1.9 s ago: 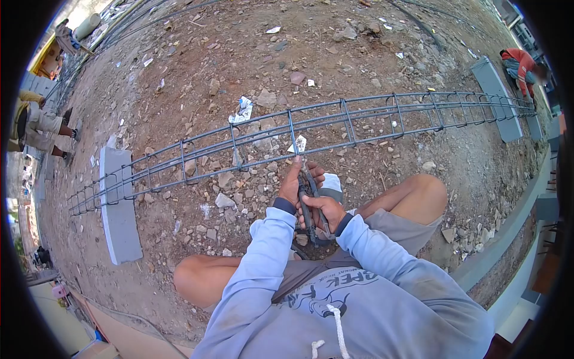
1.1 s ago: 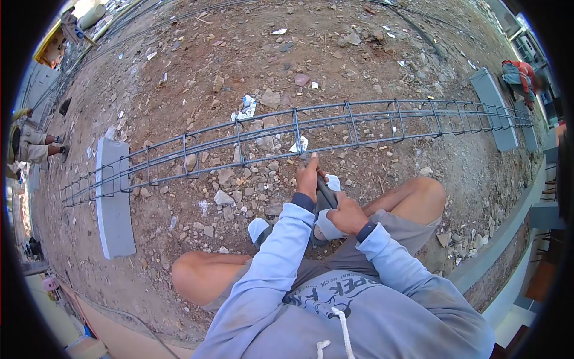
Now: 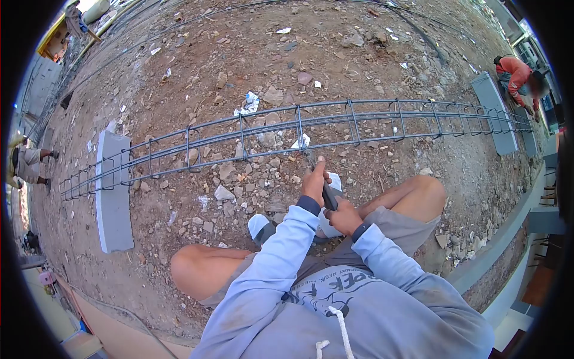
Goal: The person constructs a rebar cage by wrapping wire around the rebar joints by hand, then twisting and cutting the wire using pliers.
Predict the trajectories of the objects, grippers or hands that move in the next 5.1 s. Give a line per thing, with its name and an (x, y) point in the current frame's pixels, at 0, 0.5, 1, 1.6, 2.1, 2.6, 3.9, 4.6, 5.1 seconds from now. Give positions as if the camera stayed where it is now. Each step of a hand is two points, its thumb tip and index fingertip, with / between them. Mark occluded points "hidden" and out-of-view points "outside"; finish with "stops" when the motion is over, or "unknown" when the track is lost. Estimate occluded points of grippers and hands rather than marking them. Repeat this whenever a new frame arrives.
black pliers: (324, 185) (326, 184) (324, 183) (322, 187) (319, 187) (316, 189) (310, 193) (310, 204) (318, 197)
thin tie wire: (304, 154) (304, 153) (304, 151) (304, 152) (304, 152) (306, 151) (303, 159) (293, 176) (310, 163)
left hand: (320, 159)/(324, 170) (321, 164)/(327, 169) (321, 159)/(323, 171) (321, 166)/(326, 173) (322, 163)/(313, 174) (316, 167)/(320, 171) (302, 166)/(307, 170) (293, 179)/(297, 181) (306, 164)/(308, 161)
right hand: (326, 211)/(329, 205) (325, 212)/(338, 201) (324, 205)/(329, 204) (318, 211)/(325, 209) (315, 209)/(314, 210) (307, 205)/(310, 213) (302, 198)/(300, 200) (301, 214)/(296, 210) (309, 206)/(306, 203)

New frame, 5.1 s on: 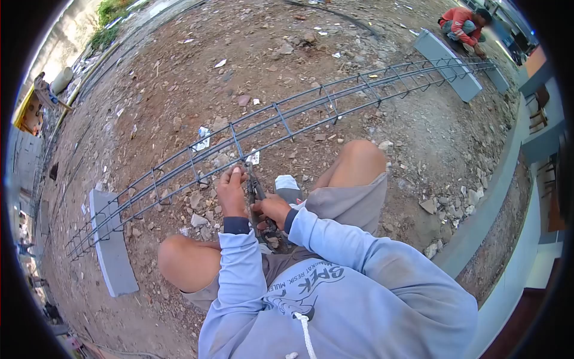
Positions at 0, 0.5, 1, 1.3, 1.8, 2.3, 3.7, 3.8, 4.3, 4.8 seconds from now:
black pliers: (257, 196) (460, 156) (406, 185) (394, 186) stops
thin tie wire: (240, 168) (274, 151) (252, 158) (270, 135) (285, 137) (288, 139) (289, 140) (289, 140) (292, 141) (294, 141)
left hand: (236, 169)/(239, 167) (268, 148)/(272, 147) (254, 162)/(253, 160) (274, 138)/(267, 136) (291, 140)/(285, 139) (291, 139)/(284, 138) unknown
right hand: (253, 206)/(252, 205) (437, 168)/(427, 143) (402, 182)/(408, 184) (392, 140)/(396, 136) (386, 121)/(389, 121) (381, 153)/(379, 149) unknown

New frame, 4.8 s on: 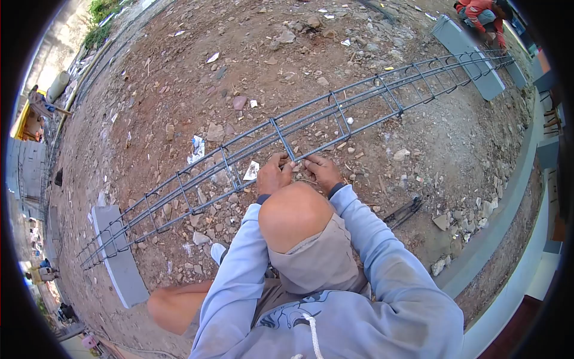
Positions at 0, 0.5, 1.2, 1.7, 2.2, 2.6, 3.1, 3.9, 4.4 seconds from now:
left hand: (291, 164)/(285, 155) (289, 165)/(285, 147) (292, 163)/(289, 153) (290, 163)/(287, 153) (288, 161)/(291, 161) (292, 163)/(290, 167) (291, 172)/(285, 162) (284, 159)/(284, 152) (285, 157)/(285, 166)
right hand: (306, 164)/(301, 158) (298, 159)/(292, 152) (303, 167)/(299, 163) (296, 167)/(297, 163) (294, 167)/(298, 168) (296, 169)/(302, 171) (293, 166)/(294, 169) (292, 160)/(294, 170) (293, 162)/(296, 171)

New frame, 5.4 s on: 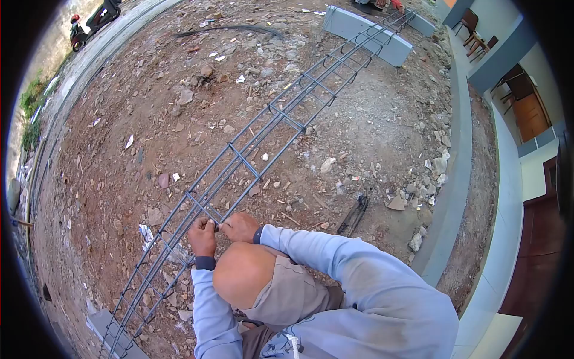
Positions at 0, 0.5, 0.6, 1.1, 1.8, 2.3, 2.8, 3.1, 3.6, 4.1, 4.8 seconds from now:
black pliers: (354, 215) (354, 215) (354, 215) (354, 215) (354, 215) (354, 215) (356, 212) (360, 212) (280, 201) (252, 219) (248, 223)
left hand: (212, 221)/(212, 221) (219, 230)/(217, 226) (220, 233)/(219, 227) (219, 240)/(220, 227) (215, 237)/(202, 220) (217, 235)/(212, 225) (218, 229)/(231, 229) (216, 227)/(229, 226) (220, 227)/(232, 227) (224, 231)/(233, 227) (228, 230)/(235, 227)
right hand: (221, 227)/(228, 230) (222, 226)/(227, 230) (223, 227)/(227, 229) (241, 241)/(243, 240) (218, 218)/(221, 212) (240, 234)/(240, 243) (344, 214)/(361, 211) (359, 211)/(362, 210) (281, 217)/(286, 206) (272, 227)/(252, 205) (263, 231)/(254, 207)

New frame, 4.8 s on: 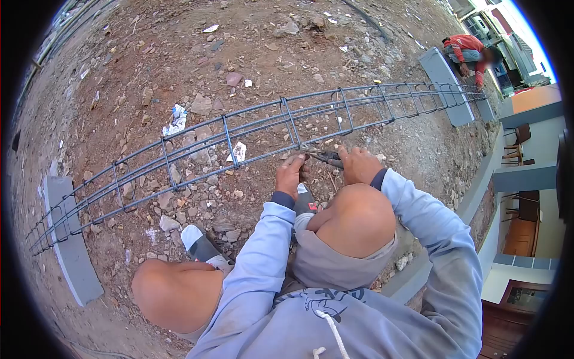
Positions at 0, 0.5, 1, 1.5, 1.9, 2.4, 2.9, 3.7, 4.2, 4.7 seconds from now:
black pliers: (332, 159) (333, 152) (331, 156) (330, 160) (332, 179) (336, 174) (339, 177) (338, 175) (333, 180) (341, 174)
left hand: (301, 155)/(306, 156) (303, 155)/(308, 157) (303, 155)/(306, 152) (303, 155)/(304, 152) (309, 156)/(322, 156) (324, 149)/(330, 153) (321, 149)/(332, 157) (320, 149)/(329, 155) (319, 153)/(327, 155) (319, 144)/(329, 150)
right hand: (343, 173)/(345, 149) (350, 163)/(349, 154) (349, 166)/(349, 156) (348, 171)/(347, 150) (328, 177)/(334, 188) (348, 202)/(360, 172) (352, 196)/(357, 189) (350, 195)/(359, 180) (331, 198)/(341, 207) (345, 197)/(360, 173)

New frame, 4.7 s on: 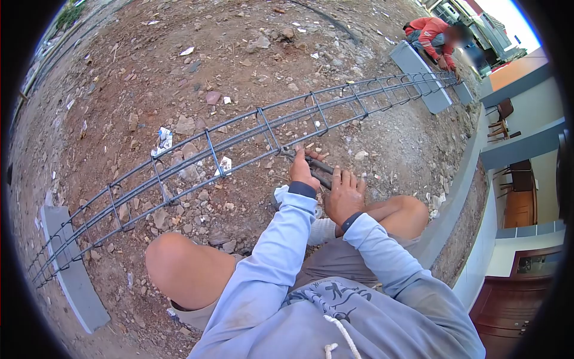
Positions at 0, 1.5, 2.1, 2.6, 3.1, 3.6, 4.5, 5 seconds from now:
black pliers: (319, 170) (316, 171) (303, 177) (312, 176) (319, 156) (366, 142) (368, 137) (368, 137)
thin tie wire: (283, 151) (282, 151) (280, 152) (284, 155) (313, 145) (328, 153) (360, 152) (330, 140)
left hand: (298, 147)/(308, 152) (303, 152)/(307, 158) (301, 154)/(302, 161) (295, 157)/(304, 162) (314, 146)/(324, 151) (326, 149)/(331, 152) (357, 143)/(361, 149) (327, 129)/(320, 127)
right hand: (330, 193)/(340, 168) (328, 184)/(332, 178) (312, 197)/(312, 195) (324, 190)/(332, 198) (347, 166)/(343, 167) (388, 144)/(374, 145) (364, 166)/(361, 161) (341, 156)/(339, 155)

